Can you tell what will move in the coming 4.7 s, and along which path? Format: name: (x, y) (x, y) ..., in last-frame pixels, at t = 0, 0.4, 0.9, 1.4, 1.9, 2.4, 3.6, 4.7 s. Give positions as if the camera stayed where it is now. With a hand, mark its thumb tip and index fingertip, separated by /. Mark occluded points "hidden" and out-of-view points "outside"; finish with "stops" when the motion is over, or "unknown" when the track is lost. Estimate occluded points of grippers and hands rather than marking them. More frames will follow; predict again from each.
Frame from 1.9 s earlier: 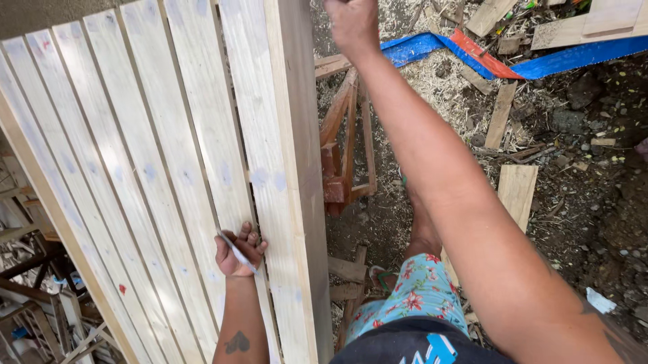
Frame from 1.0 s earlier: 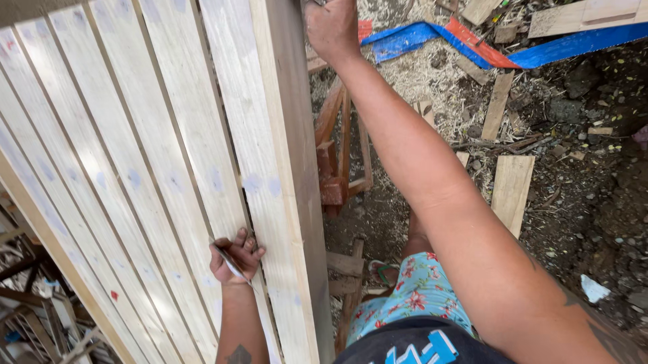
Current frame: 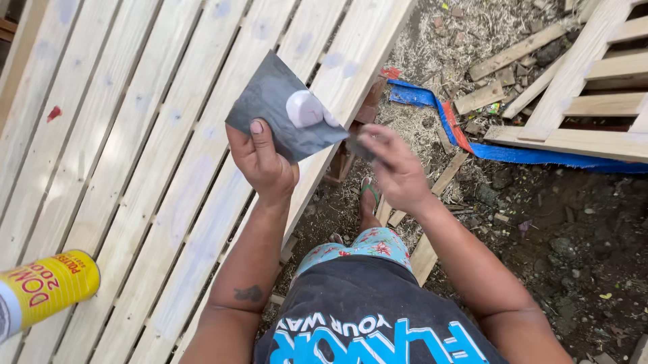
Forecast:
large metal plate with putty blob: (281, 111) (197, 253) (270, 295) (264, 259) (265, 232) (263, 245) (233, 274) (221, 323)
small metal putty scraper: (359, 145) (289, 266) (314, 309) (360, 286) (332, 270) (328, 193) (302, 276) (267, 287)
left hand: (257, 125)/(254, 104) (176, 267)/(172, 246) (249, 291)/(256, 269) (247, 266)/(233, 242) (250, 239)/(238, 216) (254, 234)/(261, 218) (227, 265)/(234, 261) (213, 312)/(223, 302)
right hand: (379, 160)/(364, 136) (318, 268)/(296, 256) (290, 270)/(292, 234) (359, 296)/(350, 293) (346, 267)/(334, 266) (328, 197)/(325, 188) (308, 280)/(299, 274) (268, 297)/(266, 283)

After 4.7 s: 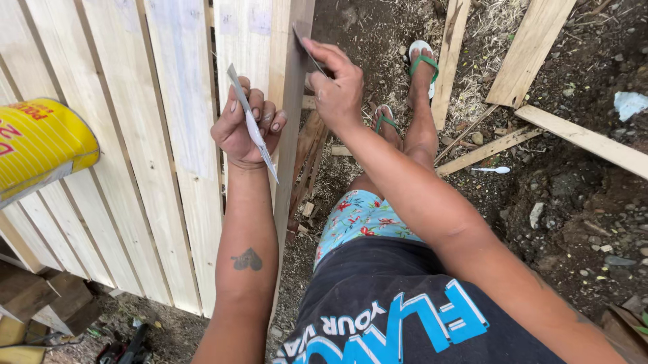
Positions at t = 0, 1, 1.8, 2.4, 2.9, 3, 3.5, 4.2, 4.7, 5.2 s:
large metal plate with putty blob: (252, 123) (238, 118) (207, 104) (200, 66) (240, 88) (239, 88) (231, 93) (230, 107) (223, 105) (232, 85)
small metal putty scraper: (310, 56) (302, 86) (332, 82) (348, 17) (304, 54) (300, 73) (315, 33) outside outside (326, 87)
left hand: (230, 105)/(240, 87) (224, 95)/(231, 85) (188, 121)/(171, 92) (173, 86)/(165, 56) (214, 99)/(212, 73) (214, 99)/(213, 73) (214, 104)/(217, 81) (214, 110)/(222, 95) (210, 112)/(217, 97) (209, 101)/(202, 71)
right hand: (317, 74)/(306, 47) (313, 99)/(294, 75) (347, 96)/(317, 87) (364, 28)/outside (312, 74)/(298, 32) (314, 93)/(294, 59) outside outside (335, 6)/outside (338, 94)/(325, 65)

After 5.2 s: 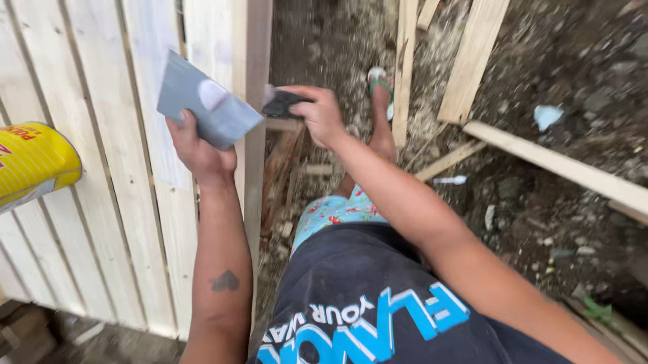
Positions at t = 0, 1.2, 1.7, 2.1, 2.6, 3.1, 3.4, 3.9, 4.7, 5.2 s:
large metal plate with putty blob: (206, 101) (148, 282) (228, 303) outside (162, 362) (202, 267) (198, 275) (198, 279) (197, 271) (198, 273)
small metal putty scraper: (285, 103) (264, 243) (324, 229) outside (239, 355) (274, 195) (270, 210) (272, 211) (293, 245) (272, 211)
left hand: (186, 113)/(181, 91) (151, 299)/(144, 274) (208, 320)/(196, 291) outside outside/(142, 358) (190, 263)/(197, 251) (187, 266)/(189, 260) (186, 266)/(187, 259) (184, 269)/(188, 266) (186, 270)/(190, 267)
right hand: (295, 109)/(282, 86) (255, 239)/(239, 226) (235, 219)/(228, 192) (228, 361)/outside (261, 350)/(239, 357) (276, 202)/(272, 194) (273, 211)/(266, 207) (276, 211)/(268, 209) (294, 248)/(289, 238) (275, 213)/(274, 204)

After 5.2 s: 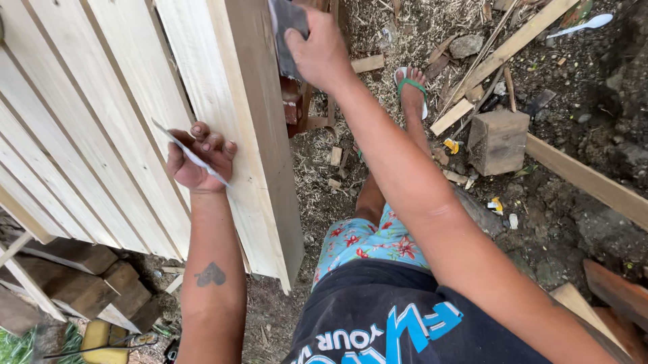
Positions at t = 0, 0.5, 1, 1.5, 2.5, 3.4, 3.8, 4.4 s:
large metal plate with putty blob: (190, 154) (194, 162) (191, 159) (195, 157) (202, 150) (205, 136) (222, 226) (222, 219)
small metal putty scraper: (289, 36) (271, 53) outside (296, 100) (294, 3) (337, 138) (294, 183) (291, 172)
left hand: (172, 149)/(173, 139) (180, 149)/(175, 137) (178, 147)/(174, 135) (177, 152)/(178, 141) (176, 147)/(196, 126) (183, 144)/(196, 123) (202, 212)/(213, 213) (207, 208)/(214, 210)
right hand: (293, 37)/(290, 24) (271, 70)/(266, 32) outside (314, 97)/(289, 91) (310, 19)/(285, 0) (335, 149)/(327, 119) (298, 188)/(285, 177) (301, 188)/(286, 164)

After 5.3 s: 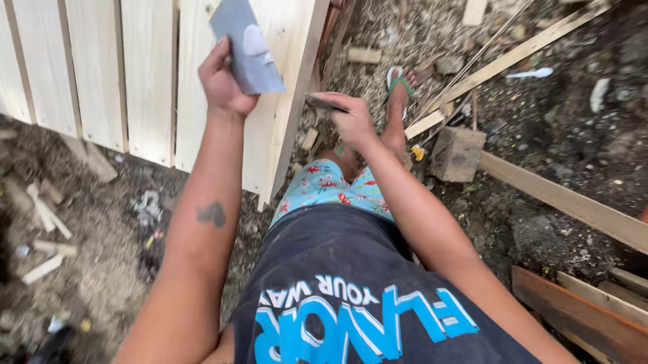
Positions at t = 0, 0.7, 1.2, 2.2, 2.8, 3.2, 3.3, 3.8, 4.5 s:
large metal plate with putty blob: (247, 45) (125, 166) (113, 253) (206, 287) (64, 316) (199, 168) (219, 145) (231, 135) (232, 132)
small metal putty scraper: (324, 103) (300, 195) (313, 239) (328, 288) (193, 304) (312, 221) (307, 215) (280, 205) (301, 193)
left hand: (218, 36)/(233, 25) (94, 182)/(67, 153) (86, 269)/(45, 243) (166, 289)/(164, 260) (41, 324)/(38, 294) (163, 144)/(187, 136) (192, 127)/(213, 118) (211, 119)/(224, 108) (211, 119)/(225, 108)
right hand: (340, 112)/(325, 88) (322, 213)/(329, 200) (306, 220)/(242, 213) (286, 221)/(272, 189) (226, 314)/(176, 315) (311, 220)/(310, 209) (306, 215)/(306, 203) (275, 210)/(281, 195) (301, 197)/(297, 189)

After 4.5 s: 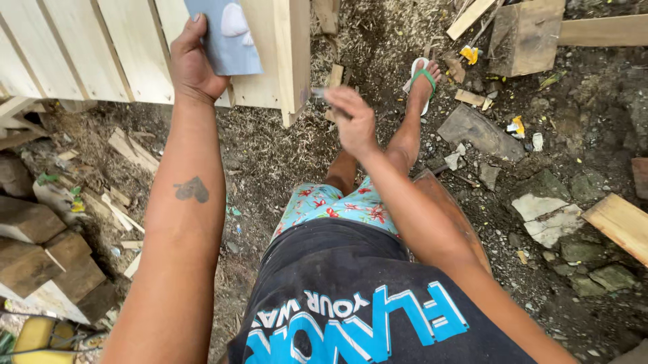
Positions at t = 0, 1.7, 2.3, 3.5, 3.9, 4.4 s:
large metal plate with putty blob: (227, 34) (219, 84) outside hidden hidden hidden
small metal putty scraper: (329, 99) (319, 121) (330, 84) hidden hidden hidden
left hand: (195, 17)/(209, 1) (169, 69)/(176, 48) (101, 87)/(72, 32) unknown
right hand: (330, 106)/(322, 93) (328, 122)/(320, 89) (370, 92)/(318, 51) unknown

